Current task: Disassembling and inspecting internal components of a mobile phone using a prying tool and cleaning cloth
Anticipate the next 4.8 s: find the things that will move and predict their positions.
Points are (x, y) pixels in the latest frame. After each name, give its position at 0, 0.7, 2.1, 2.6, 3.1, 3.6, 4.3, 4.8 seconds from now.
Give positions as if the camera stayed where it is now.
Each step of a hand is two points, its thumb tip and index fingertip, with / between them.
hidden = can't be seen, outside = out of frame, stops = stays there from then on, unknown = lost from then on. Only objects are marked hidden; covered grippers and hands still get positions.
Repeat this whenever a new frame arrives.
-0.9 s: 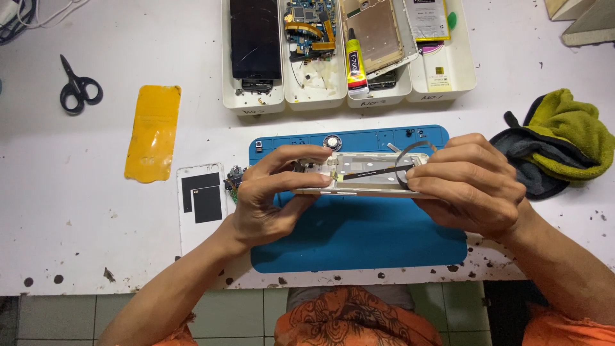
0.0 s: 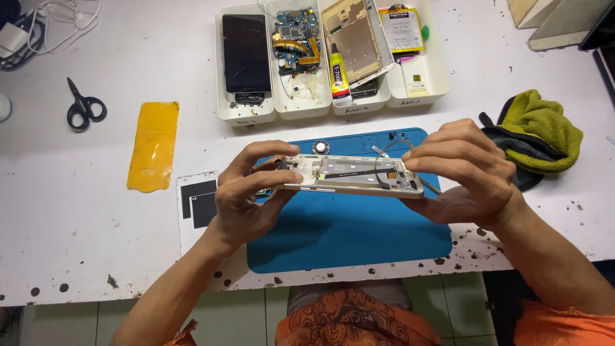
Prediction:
white phone frame with black ribbon cable: (350, 176) (349, 179) (333, 171) (332, 181) (342, 189) (341, 204) (341, 208) (345, 210)
left hand: (297, 183)/(299, 178) (293, 185)/(296, 181) (314, 180)/(324, 160) (314, 182)/(320, 172) (319, 190)/(322, 166) (315, 203)/(308, 174) (316, 206)/(313, 169) (228, 184)/(224, 166)
right hand: (393, 186)/(409, 162) (410, 193)/(409, 183) (373, 179)/(356, 180) (369, 187)/(355, 192) (367, 190)/(360, 159) (365, 197)/(359, 156) (360, 206)/(356, 161) (404, 185)/(389, 158)

